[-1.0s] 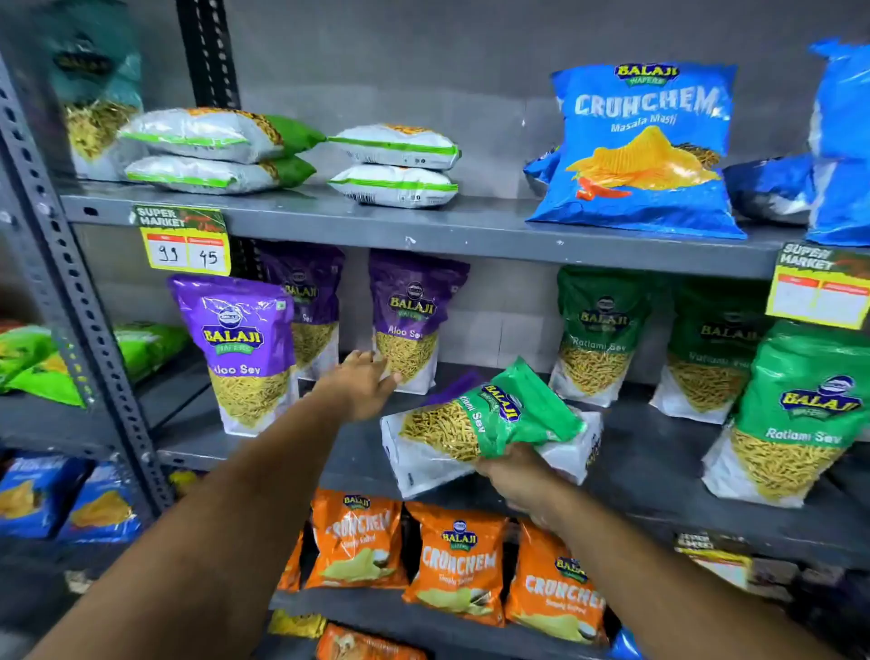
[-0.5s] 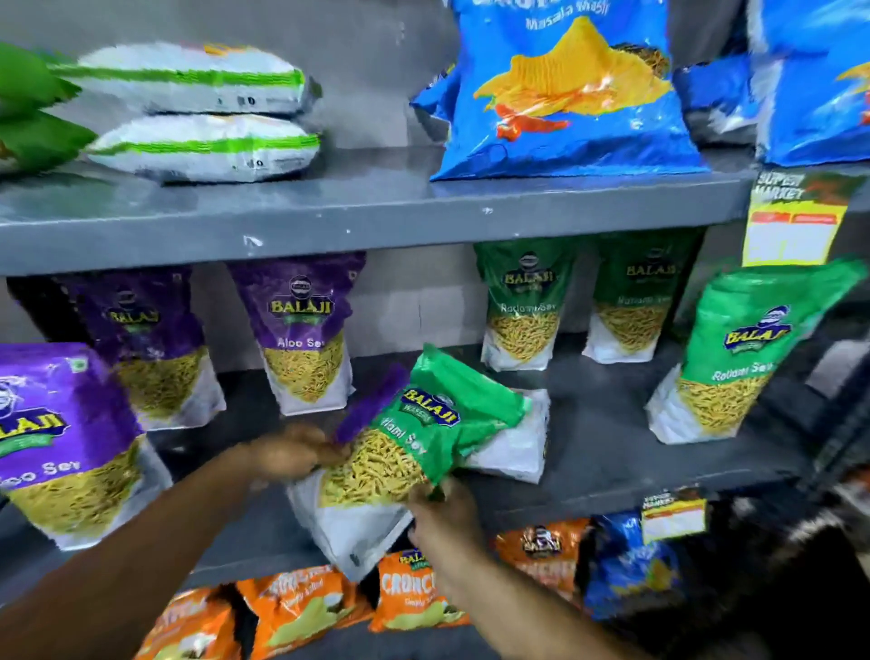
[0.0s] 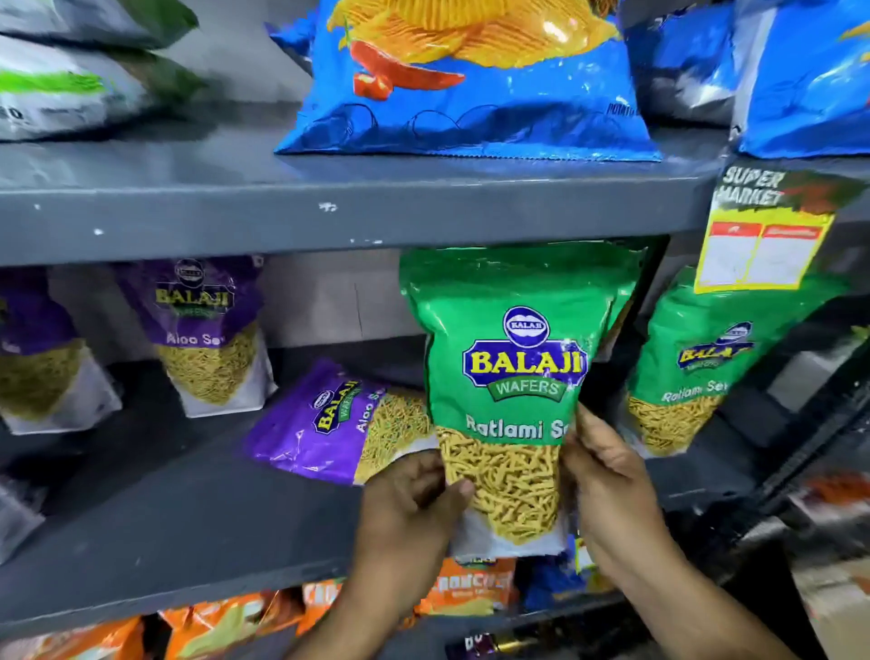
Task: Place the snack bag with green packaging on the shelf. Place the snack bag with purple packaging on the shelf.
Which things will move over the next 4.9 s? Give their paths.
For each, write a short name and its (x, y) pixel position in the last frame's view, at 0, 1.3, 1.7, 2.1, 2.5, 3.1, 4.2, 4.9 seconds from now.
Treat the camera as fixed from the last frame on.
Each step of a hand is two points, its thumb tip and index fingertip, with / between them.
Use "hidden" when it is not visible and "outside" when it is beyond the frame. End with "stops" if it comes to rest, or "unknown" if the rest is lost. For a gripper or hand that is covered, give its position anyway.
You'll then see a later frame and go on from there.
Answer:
green Ratlami Sev snack bag: (514, 395) (583, 390) stops
purple Aloo Sev snack bag: (360, 429) (371, 436) (376, 434) (371, 435) (362, 439) (291, 385) (274, 395) (148, 429)
left hand: (464, 493)/(475, 474) (340, 479)/(352, 476) (369, 476)/(387, 479) (381, 483)/(389, 480) (363, 495)/(366, 481) (250, 449)/(232, 447) (200, 453)/(228, 436) (87, 479)/(88, 496)
right hand: (552, 431)/(535, 398) (418, 411)/(402, 392) (423, 380)/(430, 385) (427, 394)/(433, 397) (419, 400)/(425, 405) (372, 408)/(361, 420) (316, 468)/(306, 450) (219, 496)/(223, 479)

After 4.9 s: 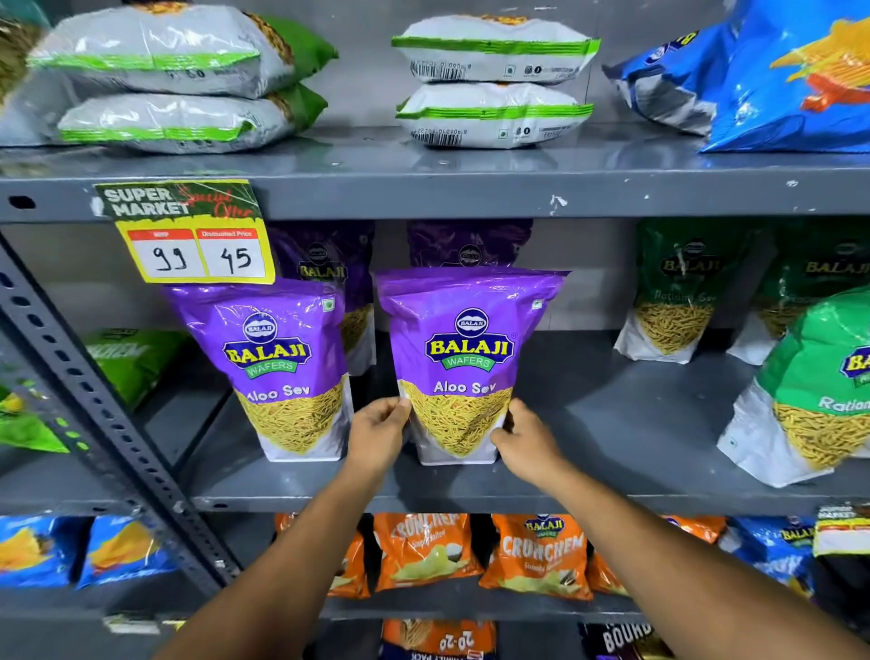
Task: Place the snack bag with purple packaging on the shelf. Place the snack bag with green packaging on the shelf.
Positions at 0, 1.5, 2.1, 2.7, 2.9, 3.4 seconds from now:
green Ratlami Sev snack bag: (820, 395) (811, 378) (737, 363) (735, 366) (740, 366) (752, 364)
left hand: (406, 402)/(415, 413) (766, 417)/(758, 396) (688, 400)/(696, 388) (683, 402)/(680, 392) (687, 402)/(690, 389) (656, 387)/(637, 356)
right hand: (494, 430)/(493, 418) (827, 453)/(807, 432) (751, 436)/(739, 408) (758, 438)/(745, 411) (761, 439)/(749, 411) (791, 451)/(798, 409)

